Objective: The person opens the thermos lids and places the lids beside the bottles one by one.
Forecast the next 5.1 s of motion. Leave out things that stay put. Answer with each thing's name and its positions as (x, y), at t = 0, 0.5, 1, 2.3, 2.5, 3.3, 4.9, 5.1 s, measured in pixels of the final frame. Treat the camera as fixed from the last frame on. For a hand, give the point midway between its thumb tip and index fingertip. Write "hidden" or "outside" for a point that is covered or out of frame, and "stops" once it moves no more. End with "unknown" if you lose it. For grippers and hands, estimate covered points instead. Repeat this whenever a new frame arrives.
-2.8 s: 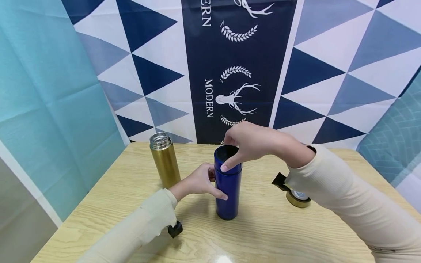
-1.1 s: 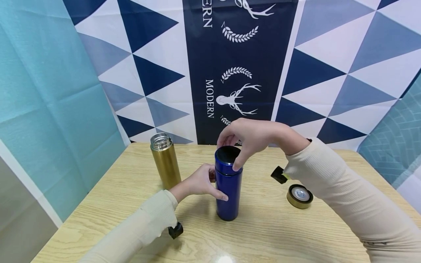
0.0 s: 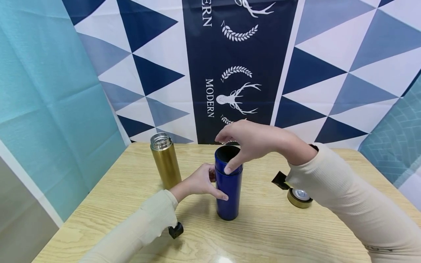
blue thermos bottle: (228, 194) (228, 194) (229, 194) (229, 194) (228, 194) (228, 195) (222, 180) (216, 170)
blue thermos lid: (228, 159) (227, 158) (228, 157) (229, 159) (229, 159) (229, 159) (255, 133) (258, 140)
left hand: (235, 186) (235, 187) (236, 186) (236, 187) (236, 187) (236, 187) (227, 176) (222, 167)
right hand: (228, 156) (231, 162) (231, 158) (232, 160) (232, 159) (237, 160) (264, 131) (266, 137)

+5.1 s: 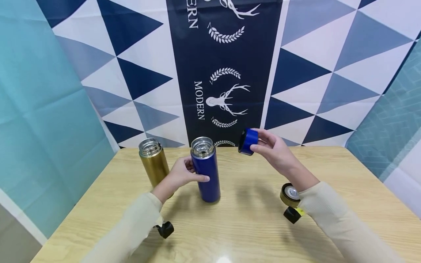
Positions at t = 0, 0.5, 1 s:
blue thermos bottle: (207, 174) (204, 164) (202, 162)
blue thermos lid: (248, 142) (251, 165) (253, 181)
left hand: (214, 170) (210, 158) (210, 154)
right hand: (255, 139) (255, 163) (257, 180)

